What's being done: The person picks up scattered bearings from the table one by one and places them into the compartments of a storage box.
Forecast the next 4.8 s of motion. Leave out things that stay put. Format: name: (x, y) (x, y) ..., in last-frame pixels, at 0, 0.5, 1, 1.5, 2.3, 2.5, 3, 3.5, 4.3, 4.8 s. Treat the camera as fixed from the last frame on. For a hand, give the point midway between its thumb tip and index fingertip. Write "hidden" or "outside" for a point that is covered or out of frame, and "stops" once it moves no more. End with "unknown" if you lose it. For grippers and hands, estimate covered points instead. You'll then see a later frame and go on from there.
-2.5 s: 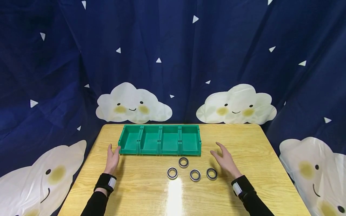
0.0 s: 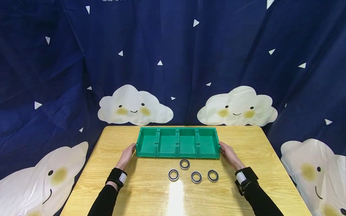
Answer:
green four-compartment storage box: (178, 143) (184, 145) (187, 146) stops
left hand: (138, 144) (142, 145) (145, 146) (143, 146) (140, 154) (140, 155) (143, 155) (153, 152) (166, 161) unknown
right hand: (220, 141) (227, 142) (232, 144) (234, 145) (233, 153) (229, 158) (217, 175) (214, 180) stops

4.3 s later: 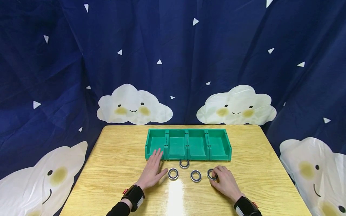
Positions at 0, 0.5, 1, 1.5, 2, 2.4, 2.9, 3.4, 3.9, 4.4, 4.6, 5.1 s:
steel ring bearing with black seal: (212, 175) (214, 175) (216, 172) (219, 165) (221, 159) (222, 154) (223, 150) (223, 145) (223, 144) (222, 145) (222, 146) (221, 148)
right hand: (213, 179) (215, 179) (218, 175) (220, 169) (222, 163) (222, 158) (223, 154) (224, 150) (223, 148) (222, 148) (222, 149) (221, 151)

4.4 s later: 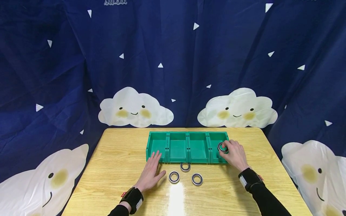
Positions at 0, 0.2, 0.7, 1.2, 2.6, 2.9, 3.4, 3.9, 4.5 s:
right hand: (223, 150) (223, 151) (223, 153) (223, 153) (218, 151) (218, 150) (217, 149) (216, 149) (219, 151)

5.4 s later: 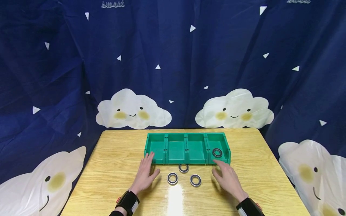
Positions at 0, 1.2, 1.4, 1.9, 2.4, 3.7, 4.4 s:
left hand: (158, 160) (161, 166) (162, 166) stops
right hand: (214, 164) (203, 177) (202, 178) (200, 181) (200, 182) (197, 181) (195, 179)

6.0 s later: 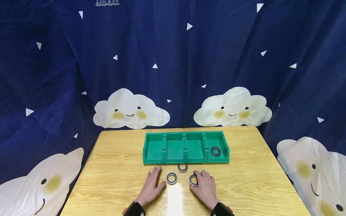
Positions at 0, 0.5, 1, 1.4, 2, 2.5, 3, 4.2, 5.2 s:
steel ring bearing with black seal: (195, 180) (195, 181) (196, 182) (196, 182) (196, 182) (198, 176) (196, 165) (191, 156) (192, 157)
right hand: (193, 178) (195, 179) (195, 180) (194, 181) (195, 181) (197, 175) (195, 164) (191, 155) (191, 156)

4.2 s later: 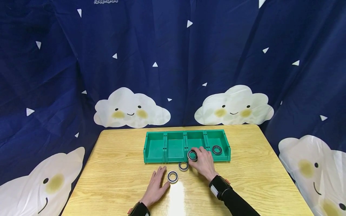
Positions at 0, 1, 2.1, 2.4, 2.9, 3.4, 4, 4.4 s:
steel ring bearing with black seal: (192, 155) (193, 156) (194, 155) (194, 153) (193, 152) (194, 149) (193, 147) (195, 145)
right hand: (192, 154) (192, 155) (194, 154) (194, 153) (193, 150) (193, 149) (193, 146) (194, 144)

